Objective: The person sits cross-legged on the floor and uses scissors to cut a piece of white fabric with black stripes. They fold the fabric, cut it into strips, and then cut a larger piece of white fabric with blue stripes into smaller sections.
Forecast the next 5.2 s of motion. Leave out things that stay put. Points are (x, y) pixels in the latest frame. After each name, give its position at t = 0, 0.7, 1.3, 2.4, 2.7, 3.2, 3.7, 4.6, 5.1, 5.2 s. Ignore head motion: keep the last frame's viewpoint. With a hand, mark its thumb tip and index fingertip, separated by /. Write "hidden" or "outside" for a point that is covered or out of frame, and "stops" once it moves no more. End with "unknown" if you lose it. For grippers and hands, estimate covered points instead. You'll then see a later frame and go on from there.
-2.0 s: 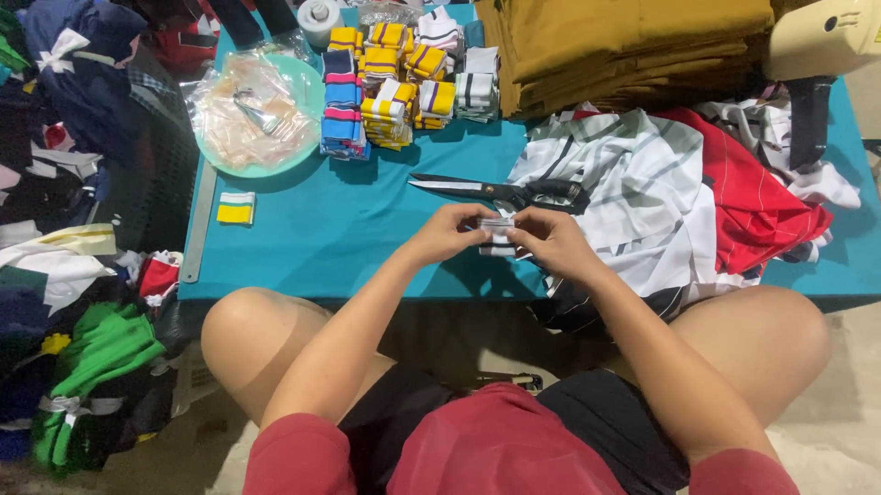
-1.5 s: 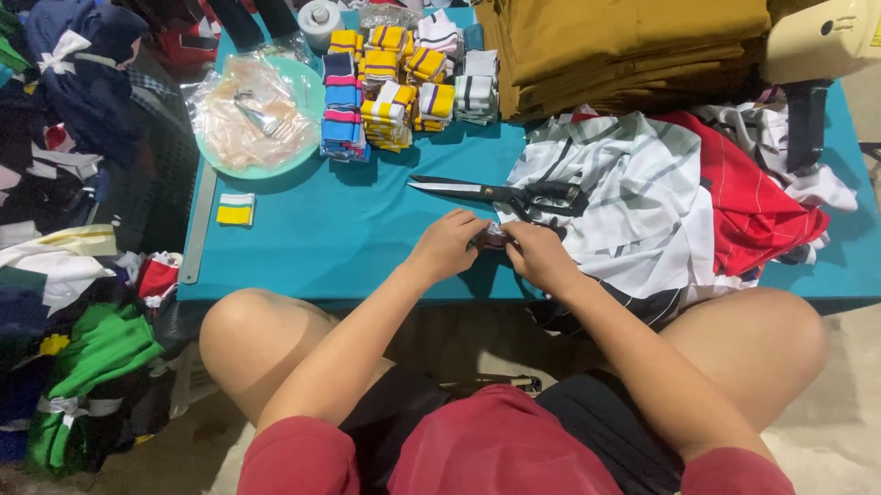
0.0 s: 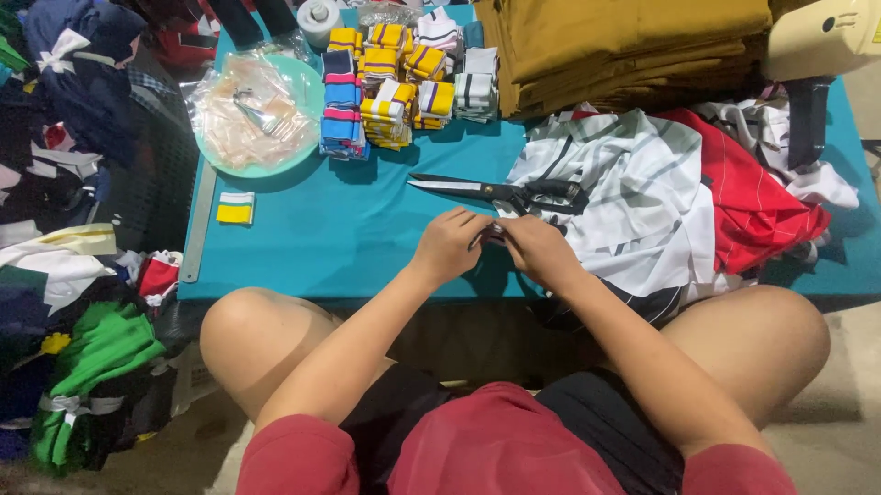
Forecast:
small folded white striped fabric piece: (493, 234) (495, 232) (495, 227) (493, 233) (492, 254) (495, 240) (495, 226) (504, 147) (479, 47) (475, 46)
left hand: (472, 231)/(493, 220) (470, 231)/(484, 224) (488, 225)/(490, 219) (489, 228)/(488, 208) (486, 248)/(482, 235) (492, 231)/(485, 223) (486, 225)/(485, 220) (478, 236)/(478, 193) (487, 248)/(478, 195) (487, 250)/(478, 195)
right hand: (502, 235)/(495, 227) (500, 235)/(497, 227) (500, 226)/(499, 228) (503, 237)/(504, 221) (495, 256)/(481, 227) (502, 246)/(494, 233) (499, 229)/(496, 223) (510, 147)/(508, 138) (487, 35)/(491, 22) (483, 34)/(488, 20)

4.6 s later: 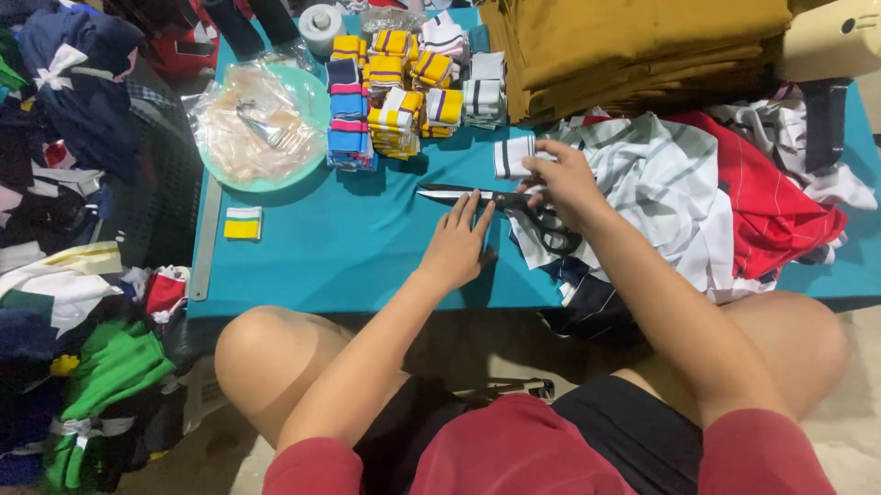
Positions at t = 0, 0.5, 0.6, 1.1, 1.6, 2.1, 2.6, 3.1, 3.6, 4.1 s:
small folded white striped fabric piece: (515, 157) (486, 52) (481, 52) (478, 66) stops
left hand: (492, 249)/(491, 205) (500, 260)/(490, 206) (499, 262)/(490, 207) (499, 263)/(489, 207) (500, 261)/(490, 206) (499, 261)/(489, 206) (498, 260)/(489, 208) (497, 264)/(489, 209) (505, 259)/(489, 211) (471, 260)/(510, 247)
right hand: (523, 160)/(521, 150) (496, 45)/(500, 30) (492, 42)/(496, 28) (489, 66)/(483, 66) (462, 57)/(473, 52) (444, 69)/(473, 47) (461, 75)/(461, 73) (583, 245)/(576, 232) (682, 209)/(648, 199) (533, 240)/(541, 198)

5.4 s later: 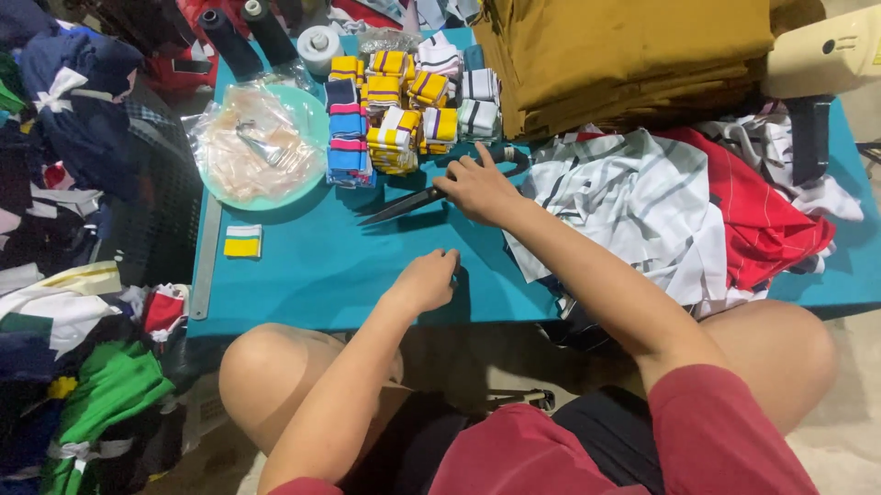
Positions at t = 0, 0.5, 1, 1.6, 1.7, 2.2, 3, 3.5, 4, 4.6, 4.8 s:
white fabric with black and gray stripes: (619, 195) (619, 195) (619, 195) (639, 196) (659, 202) (617, 213) (523, 233) (466, 237) (497, 243) (493, 247) (411, 269)
black pinstriped and white fabric: (606, 313) (606, 313) (606, 313) (606, 313) (606, 313) (606, 313) (606, 313) (626, 246) (652, 209) (654, 242) (657, 234)
left hand: (447, 284)/(451, 255) (452, 283)/(452, 255) (458, 294)/(452, 265) (605, 212)/(607, 196) (611, 209)/(613, 198) (503, 209)/(511, 209) (498, 281)/(500, 250) (449, 265)/(451, 242) (475, 278)/(471, 273) (461, 276)/(461, 269) (462, 271)/(462, 252)
right hand: (449, 192)/(441, 184) (463, 207)/(454, 198) (688, 193)/(673, 175) (683, 216)/(679, 193) (731, 203)/(723, 186) (774, 161)/(773, 145) (581, 255)/(554, 228) (615, 253)/(646, 177) (717, 161)/(744, 133) (642, 283)/(636, 213) (666, 286)/(665, 203)

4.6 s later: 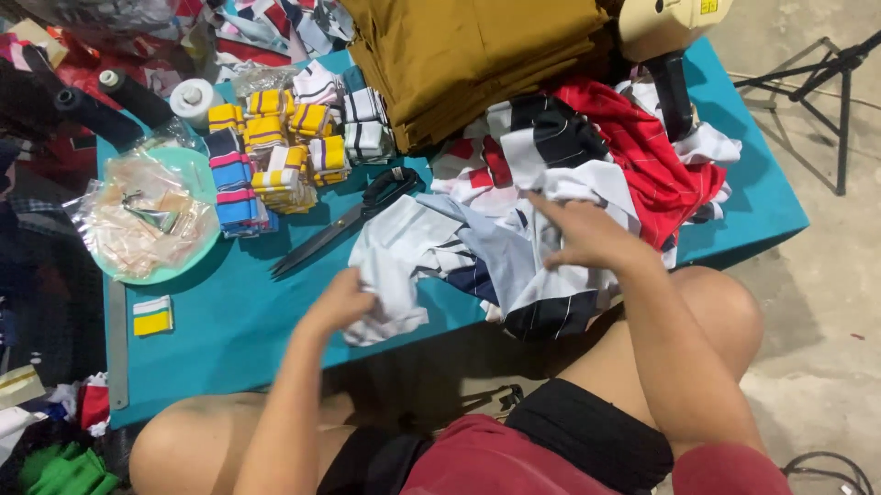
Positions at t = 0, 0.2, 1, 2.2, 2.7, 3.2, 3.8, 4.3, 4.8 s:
white fabric with black and gray stripes: (396, 265) (309, 309) (369, 290) (368, 288) (369, 288) (379, 285) (347, 299) (378, 270) (365, 254)
black pinstriped and white fabric: (567, 220) (568, 211) (575, 126) hidden hidden hidden hidden hidden hidden
light blue fabric with white and navy panels: hidden hidden hidden (555, 229) (523, 114) (515, 155) (477, 224) stops
left hand: (370, 302)/(373, 294) (365, 298)/(366, 278) (409, 299)/(410, 268) (393, 300)/(404, 278) (408, 301)/(407, 264) (394, 293)/(419, 258) (381, 297)/(386, 280) (290, 287)/(291, 290) (338, 316)/(352, 284)
right hand: (543, 269)/(524, 201) (566, 266)/(548, 186) (561, 167)/(615, 84) (550, 286)/(537, 207) (587, 166)/(583, 103) (564, 144)/(559, 124) (412, 345)/(396, 237) (462, 191)/(436, 180) (490, 235)/(469, 217)

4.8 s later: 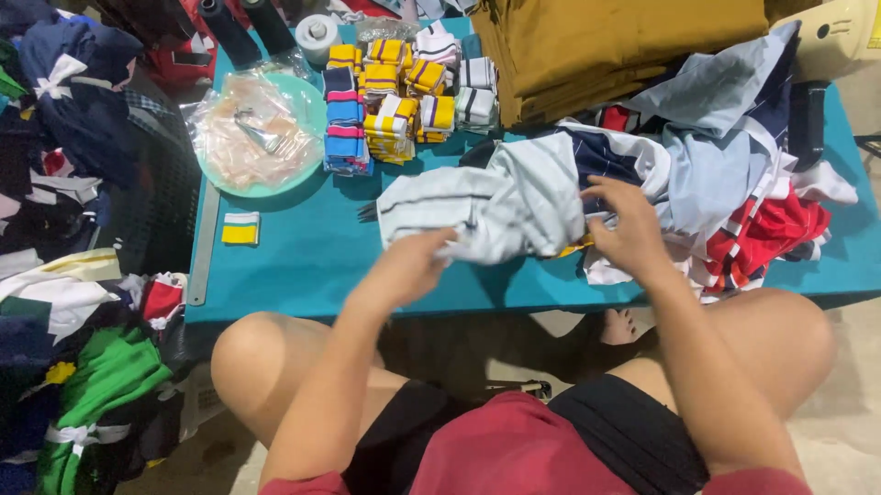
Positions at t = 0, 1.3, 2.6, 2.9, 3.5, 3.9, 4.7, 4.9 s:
white fabric with black and gray stripes: (485, 206) (510, 236) (520, 260) (486, 254) (535, 227) (521, 239) (495, 229) (505, 235)
left hand: (436, 261)/(456, 235) (432, 256)/(439, 243) (476, 249)/(476, 245) (450, 206)/(450, 197) (472, 240)/(479, 252) (494, 217)/(502, 230) (473, 219)/(471, 213) (452, 203)/(446, 190)
right hand: (596, 219)/(582, 197) (629, 160)/(615, 159) (544, 247)/(531, 235) (507, 304)/(499, 261) (561, 236)/(551, 209) (527, 270)/(522, 257) (533, 251)/(518, 224) (580, 230)/(559, 215)

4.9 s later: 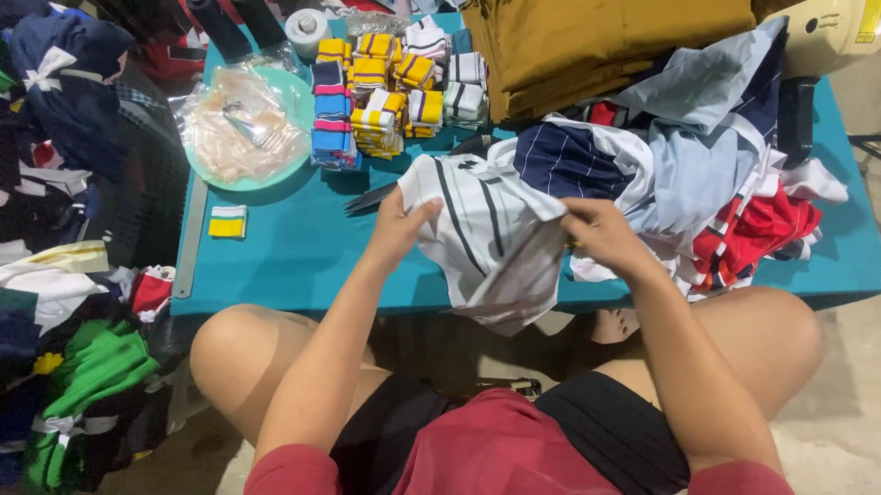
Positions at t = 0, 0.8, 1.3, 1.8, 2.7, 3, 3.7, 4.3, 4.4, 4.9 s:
black tailor's scissors: (427, 172) (427, 172) (427, 172) (427, 172) (427, 172) (427, 172) (422, 180) (412, 180) (458, 176) (640, 170)
white fabric with black and gray stripes: (489, 231) (492, 244) (494, 241) (601, 211) (530, 195) (533, 200) (540, 179) (543, 177) (535, 174) (536, 201)
left hand: (436, 199)/(431, 186) (479, 247)/(485, 245) (373, 177)/(391, 191) (471, 297)/(473, 306) (495, 263)/(499, 243) (463, 273)/(465, 262) (459, 275)/(466, 257) (479, 276)/(471, 264) (474, 271)/(469, 259) (484, 213)/(476, 205)
right hand: (564, 227)/(543, 212) (481, 300)/(483, 272) (608, 273)/(584, 256) (704, 161)/(682, 168) (559, 195)/(534, 155) (520, 192)/(485, 180) (438, 181)/(428, 170) (431, 196)/(424, 171) (477, 203)/(476, 181) (621, 189)/(638, 198)

